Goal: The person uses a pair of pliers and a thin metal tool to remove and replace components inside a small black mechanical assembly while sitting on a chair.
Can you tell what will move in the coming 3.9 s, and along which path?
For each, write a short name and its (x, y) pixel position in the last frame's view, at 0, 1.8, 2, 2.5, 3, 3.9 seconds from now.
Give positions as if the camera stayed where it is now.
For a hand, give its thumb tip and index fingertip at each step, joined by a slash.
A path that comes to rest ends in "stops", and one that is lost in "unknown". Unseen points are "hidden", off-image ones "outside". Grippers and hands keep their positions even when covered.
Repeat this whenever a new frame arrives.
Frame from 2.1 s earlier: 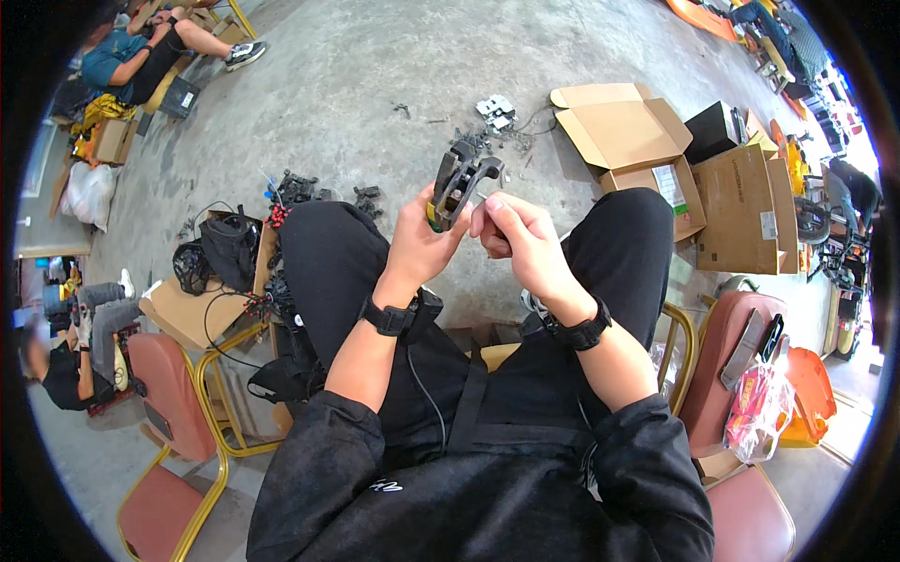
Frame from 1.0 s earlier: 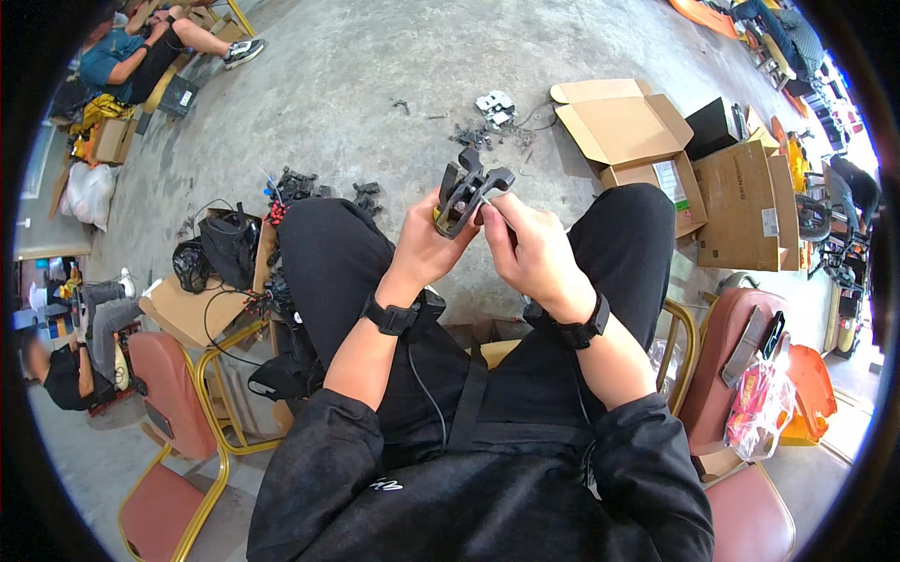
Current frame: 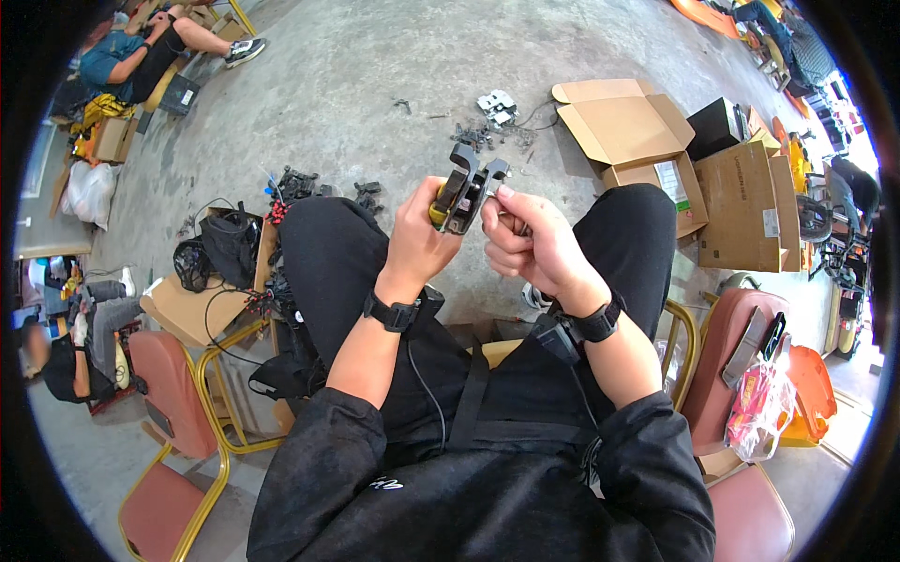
yellow-handled pliers: (444, 202) (444, 199) (441, 202) (443, 207) (441, 205) (426, 244)
small black mechanical assembly: (471, 184) (471, 185) (468, 190) (470, 183) (467, 181) (456, 244)
thin metal hex key: (519, 226) (519, 236) (516, 242) (508, 214) (512, 235) (507, 266)
right hand: (504, 188)/(496, 227) (505, 186)/(506, 215) (501, 189)/(501, 225) (484, 211)/(487, 204) (498, 189)/(488, 225) (469, 269)/(470, 267)

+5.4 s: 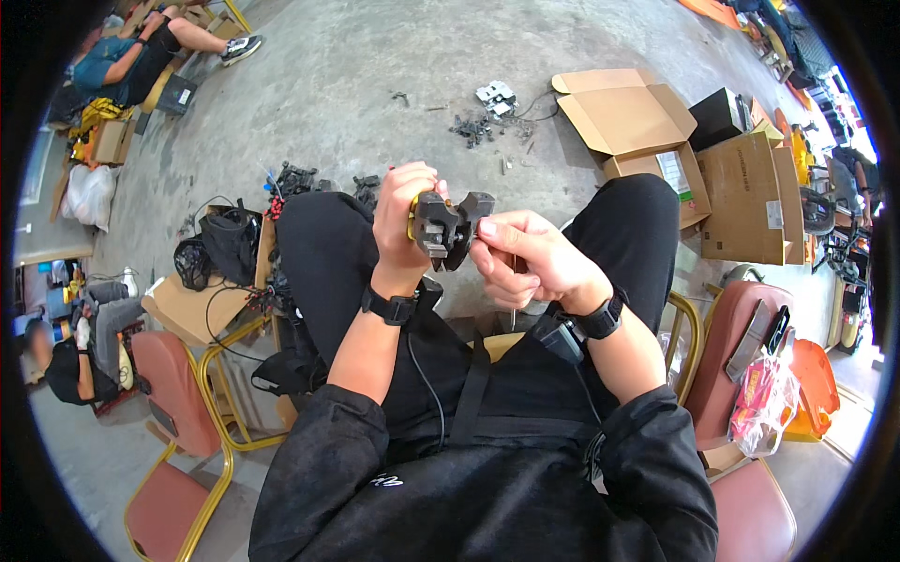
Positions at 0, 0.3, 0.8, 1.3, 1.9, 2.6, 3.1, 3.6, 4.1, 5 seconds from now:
thin metal hex key: (515, 267) (509, 251) (499, 254) (513, 264) (512, 268) (507, 263) (497, 253) (501, 248) (508, 266) (502, 245)
right hand: (489, 219)/(490, 270) (472, 254)/(471, 259) (464, 265)/(469, 250) (489, 211)/(492, 257) (487, 218)/(490, 265) (487, 214)/(490, 263) (464, 262)/(470, 245) (470, 246)/(464, 263) (486, 215)/(491, 262) (472, 245)/(465, 250)

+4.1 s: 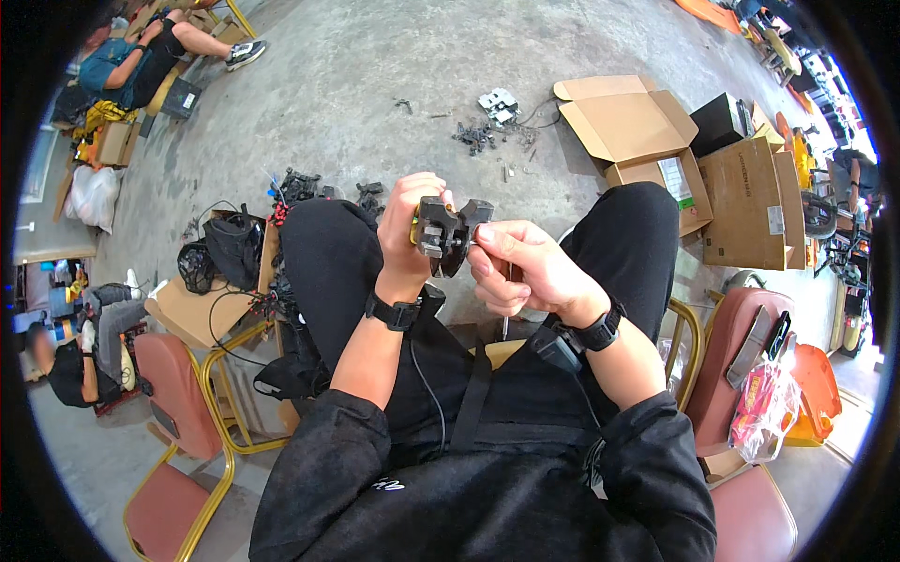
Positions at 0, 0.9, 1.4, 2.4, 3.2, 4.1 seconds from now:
yellow-handled pliers: (421, 232) (426, 229) (426, 227) (430, 219) (435, 211) (447, 206)
small black mechanical assembly: (452, 234) (456, 231) (456, 230) (460, 221) (465, 209) (473, 184)
thin metal hex key: (508, 274) (501, 254) (502, 252) (507, 255) (509, 259) (506, 241)
right hand: (485, 224)/(491, 270) (471, 254)/(465, 258) (479, 234)/(470, 261) (484, 221)/(480, 260) (492, 206)/(513, 250) (501, 188)/(503, 229)

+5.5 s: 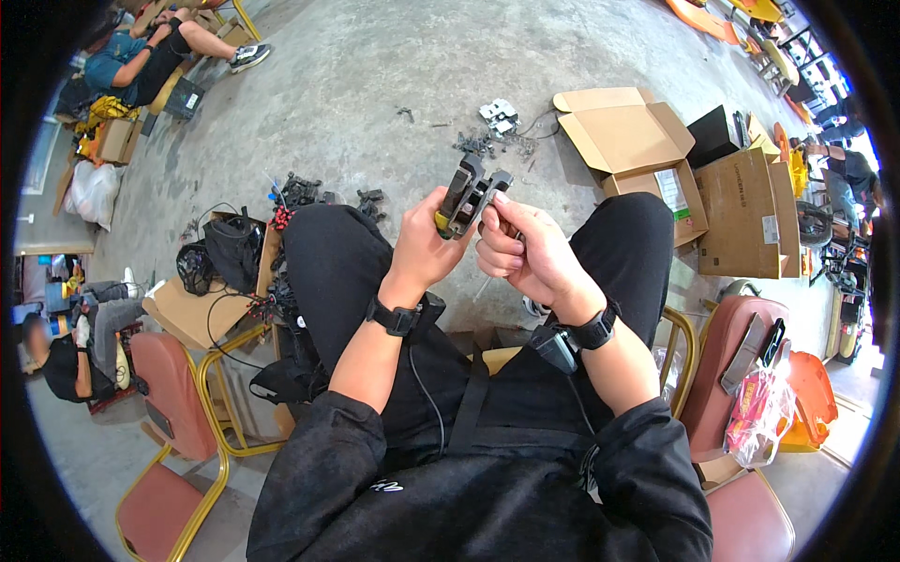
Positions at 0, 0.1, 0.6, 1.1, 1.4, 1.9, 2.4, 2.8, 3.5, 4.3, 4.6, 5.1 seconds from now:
yellow-handled pliers: (449, 214) (448, 213) (433, 236) (424, 239) (429, 242) (431, 239) (435, 229) (437, 225) (439, 219) stops
small black mechanical assembly: (474, 192) (474, 194) (462, 239) (454, 243) (460, 243) (461, 240) (466, 232) (466, 228) (469, 221) (465, 215) stops
thin metal hex key: (510, 243) (513, 245) (502, 263) (501, 269) (506, 269) (505, 281) (507, 268) (506, 276) (505, 267) (501, 238) (505, 245) (504, 263)
left hand: (471, 219)/(468, 207) (469, 219)/(470, 204) (461, 218)/(451, 210) (453, 217)/(444, 209) (455, 217)/(443, 207) (448, 205)/(439, 200) (453, 202)/(446, 200) (455, 213)/(449, 199) (457, 209)/(450, 199) (466, 217)/(453, 204) (459, 213)/(448, 201) (457, 208)/(450, 197)
right hand: (505, 192)/(497, 227) (506, 193)/(500, 227) (464, 263)/(479, 257) (476, 261)/(472, 270) (481, 241)/(477, 284) (485, 236)/(498, 281) (494, 231)/(491, 275) (491, 224)/(497, 273) (495, 218)/(495, 265) (477, 237)/(484, 232) (489, 220)/(476, 247) (495, 212)/(502, 254)

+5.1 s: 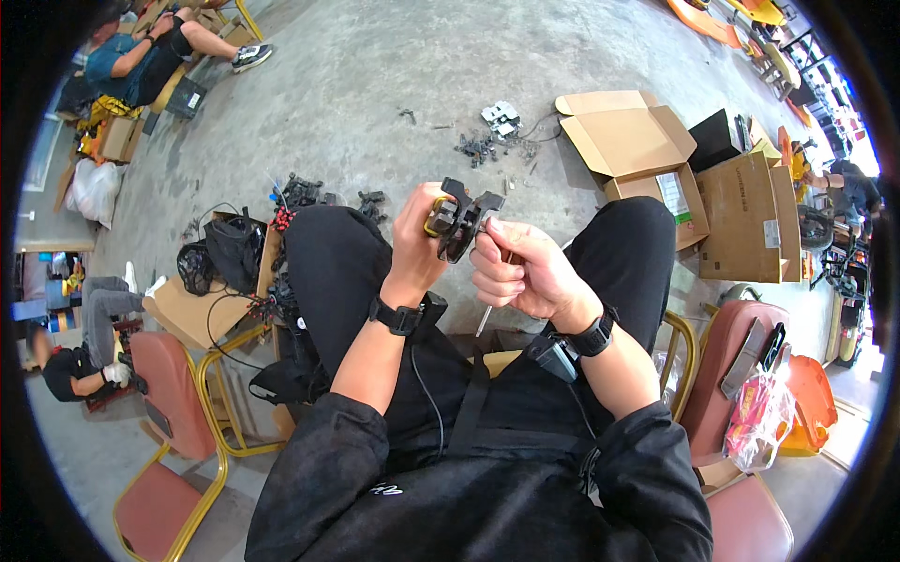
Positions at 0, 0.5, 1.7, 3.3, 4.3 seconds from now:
yellow-handled pliers: (439, 219) (440, 217) (434, 218) (431, 245) (430, 231)
small black mechanical assembly: (468, 216) (467, 216) (462, 220) (473, 243) (467, 231)
left hand: (458, 211)/(451, 200) (460, 214)/(451, 201) (456, 214)/(450, 199) (438, 204)/(433, 201) (439, 210)/(433, 195)
right hand: (496, 216)/(503, 258) (493, 215)/(495, 259) (484, 226)/(477, 266) (482, 255)/(488, 291) (486, 231)/(493, 271)

